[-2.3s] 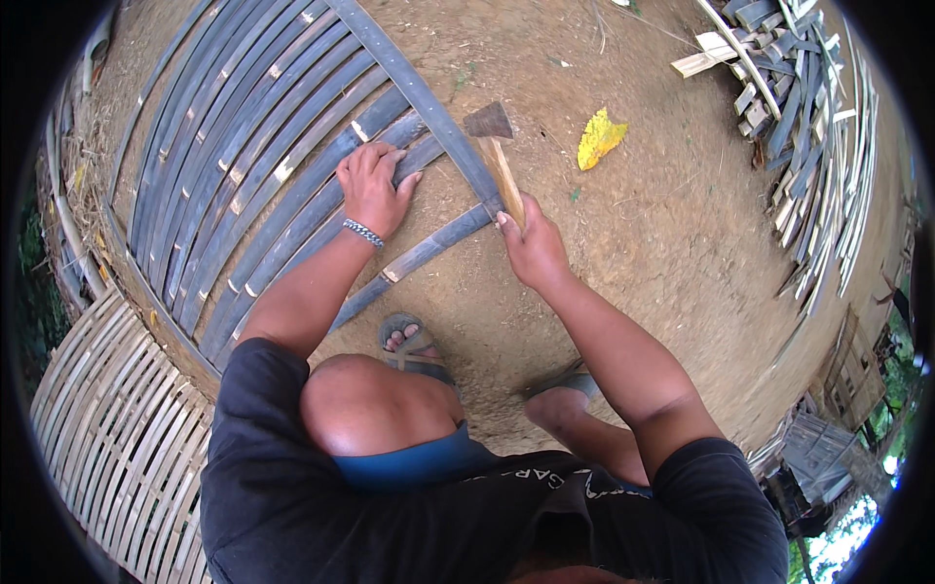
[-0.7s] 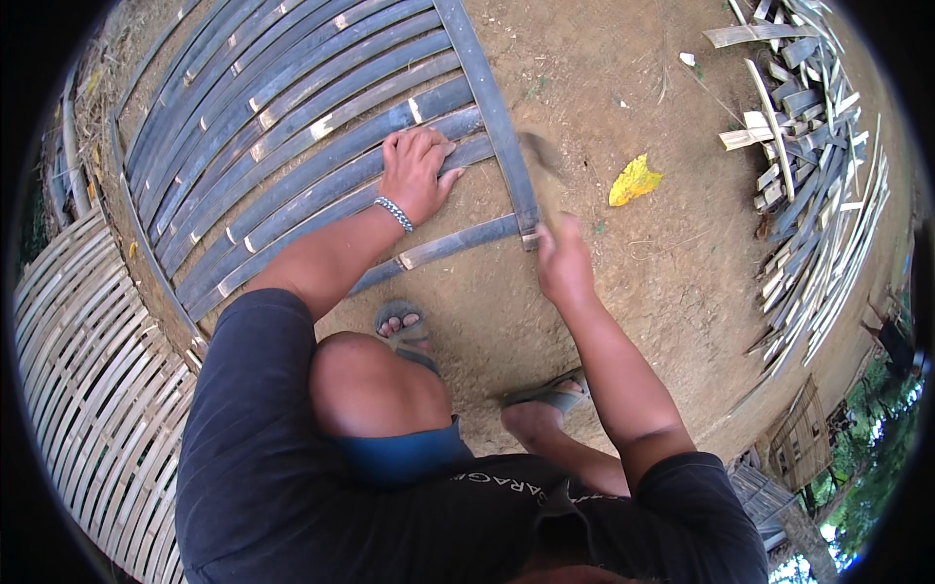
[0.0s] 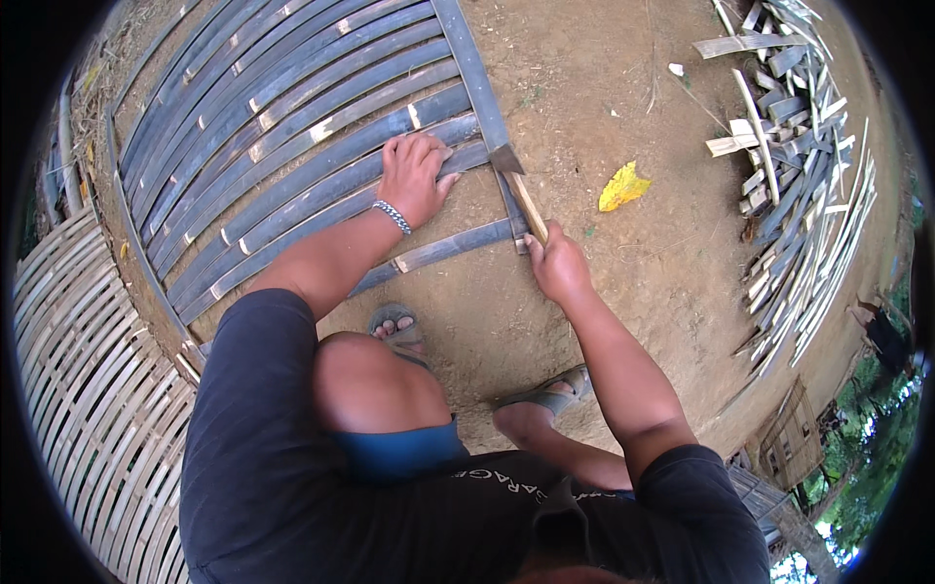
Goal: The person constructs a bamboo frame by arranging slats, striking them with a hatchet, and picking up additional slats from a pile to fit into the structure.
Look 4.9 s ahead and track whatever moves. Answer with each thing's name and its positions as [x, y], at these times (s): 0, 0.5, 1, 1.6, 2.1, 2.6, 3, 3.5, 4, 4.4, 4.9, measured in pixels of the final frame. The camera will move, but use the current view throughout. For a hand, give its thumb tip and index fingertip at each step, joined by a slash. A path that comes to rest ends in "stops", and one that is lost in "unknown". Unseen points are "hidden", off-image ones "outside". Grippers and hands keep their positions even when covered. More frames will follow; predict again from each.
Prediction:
wooden-handled hatchet: [526, 204] [620, 230] [607, 255] stops
long dark greenish bamboo slat with pale underside: hidden hidden hidden hidden hidden hidden hidden hidden hidden [777, 154] [735, 171]
short bamboo slat, pale on one side and gray on the other: [761, 134] [761, 134] [761, 134] [761, 134] [761, 134] [761, 134] [761, 134] [761, 134] [761, 134] [761, 134] [728, 171]
left hand: [453, 176]/[447, 153] [421, 202]/[423, 159] [394, 228]/[407, 172] [414, 200]/[405, 190] [530, 308]/[521, 319] [527, 305]/[512, 302] [544, 313]/[531, 307] [542, 317]/[528, 311] [527, 325]/[513, 318] [516, 327]/[501, 319] [551, 295]/[540, 288]
right hand: [531, 239]/[544, 232] [609, 271]/[623, 265] [646, 286]/[652, 264] [651, 257]/[649, 257] [720, 171]/[711, 167] [714, 186]/[732, 175] [727, 192]/[717, 191] [719, 144]/[703, 143] [738, 131]/[726, 123] [756, 152]/[750, 143] [661, 188]/[655, 183]

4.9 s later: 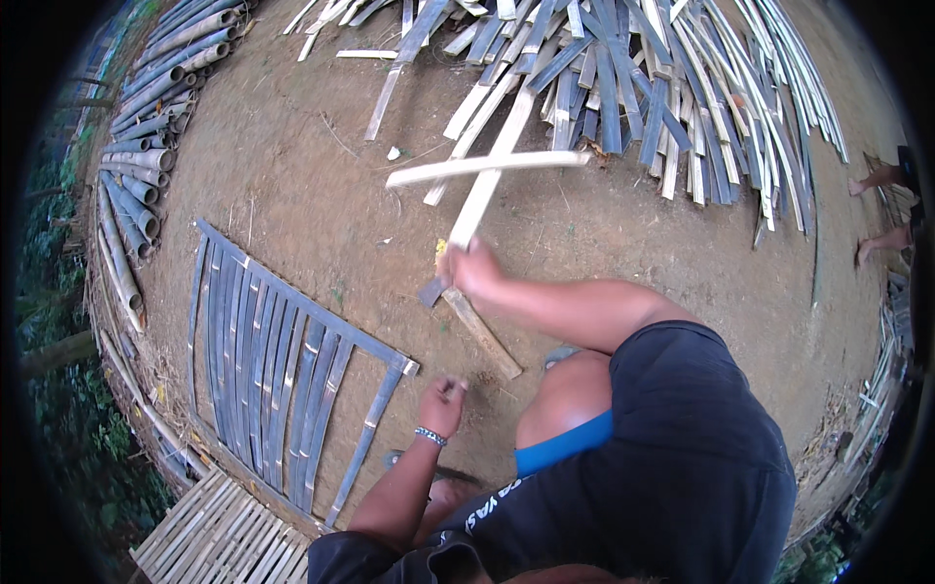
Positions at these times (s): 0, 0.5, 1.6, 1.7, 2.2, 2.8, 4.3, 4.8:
long dark greenish bamboo slat with pale underside: [500, 149] [488, 210] [464, 264] [462, 266] [328, 369] [343, 414] [332, 431] [332, 431]
short bamboo slat, pale on one side and gray on the other: [486, 164] [463, 241] [416, 241] stops
left hand: [464, 384]/[458, 384] [457, 326]/[447, 317] [414, 435]/[407, 428] [414, 434]/[406, 426] [349, 381]/[348, 379] [298, 445]/[306, 441] [359, 383]/[328, 384] [462, 367]/[444, 337]
right hand: [449, 250]/[452, 248] [452, 378]/[459, 373] [475, 232]/[471, 235] [467, 244]/[464, 247] [353, 359]/[341, 319] [389, 373]/[362, 356] [548, 234]/[555, 220] [571, 152]/[569, 150]

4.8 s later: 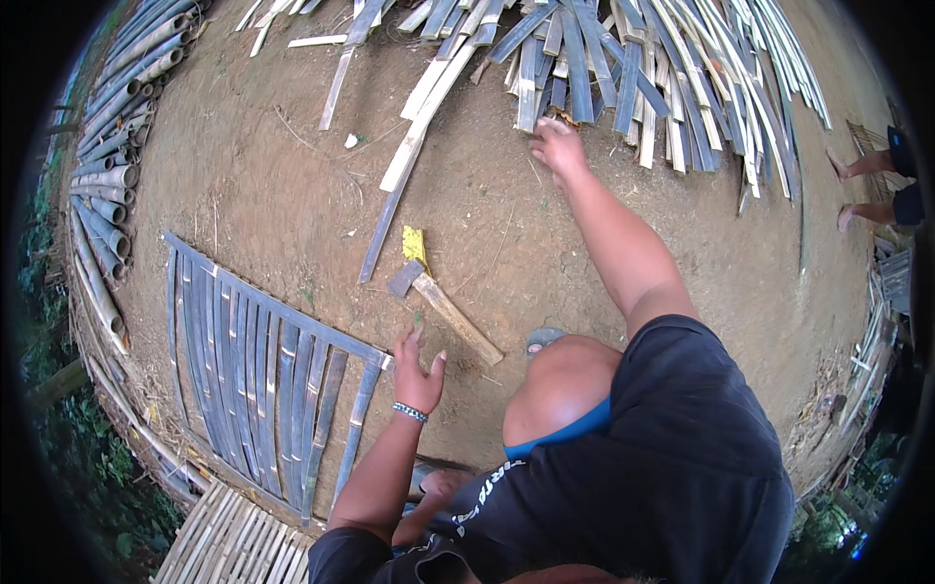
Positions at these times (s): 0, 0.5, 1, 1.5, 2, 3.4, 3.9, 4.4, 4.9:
left hand: [441, 357]/[419, 329] [432, 369]/[417, 351] [418, 379]/[406, 363] [441, 364]/[429, 350] [443, 368]/[431, 353] [455, 404]/[443, 393] [460, 391]/[449, 377] [444, 387]/[433, 373] [448, 393]/[436, 379]
right hand: [539, 123]/[537, 121] [533, 114]/[526, 120] [612, 125]/[609, 133] [611, 156]/[612, 169] [454, 115]/[461, 107] [387, 85]/[383, 59] [558, 155]/[567, 131] [513, 103]/[534, 88] [502, 75]/[514, 72]

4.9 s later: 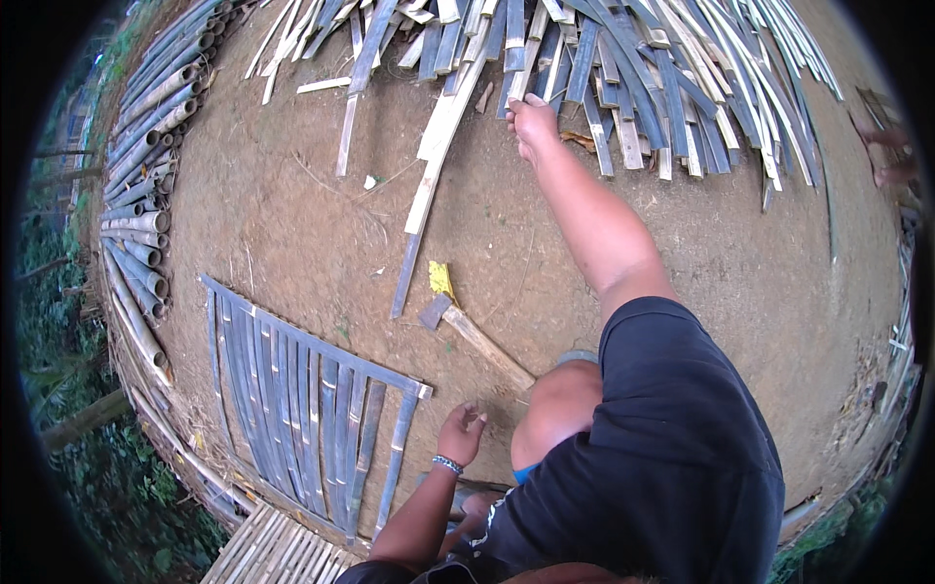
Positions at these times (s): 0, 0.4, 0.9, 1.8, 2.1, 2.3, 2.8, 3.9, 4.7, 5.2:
long blue-gray bamboo slat: [516, 25] [516, 25] [525, 3] [458, 18] [250, 213] [205, 417] [297, 520] [321, 514] [357, 508] [364, 490]
left hand: [484, 418]/[473, 405] [480, 414]/[470, 402] [480, 412]/[470, 400] [473, 402]/[460, 388] [366, 385]/[342, 368] [279, 425]/[238, 413] [325, 484]/[309, 468] [366, 478]/[350, 462] [385, 490]/[373, 483] [395, 480]/[380, 476]
right hand: [506, 101]/[519, 95] [513, 109]/[520, 103] [513, 59]/[510, 61] [502, 169]/[500, 153] [466, 242]/[451, 226] [420, 310]/[402, 299] [403, 403]/[396, 395] [395, 361]/[331, 368] [418, 366]/[394, 365] [420, 417]/[403, 406]

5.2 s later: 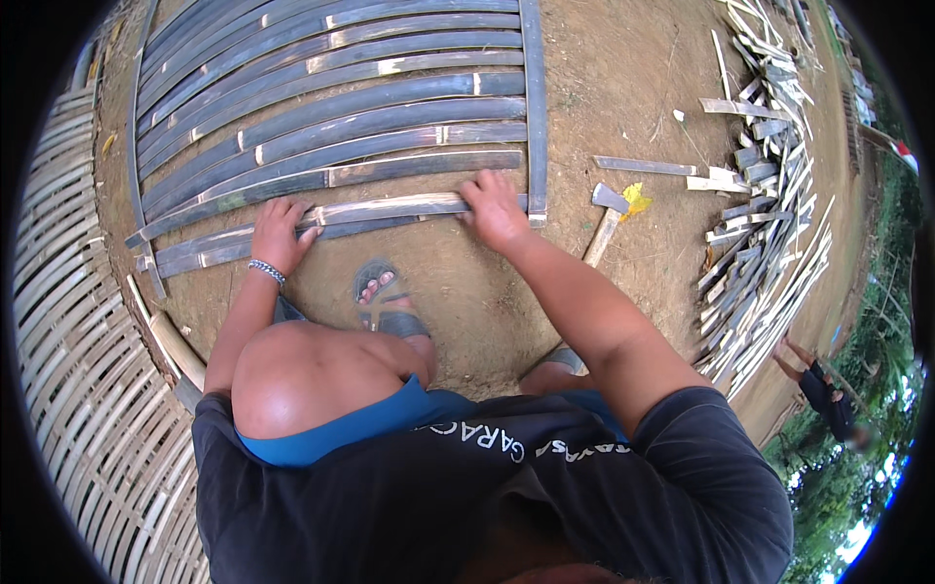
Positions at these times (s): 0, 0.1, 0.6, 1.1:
right hand: [463, 216]/[462, 188] [455, 214]/[456, 181] [533, 211]/[558, 185] [497, 202]/[484, 183]

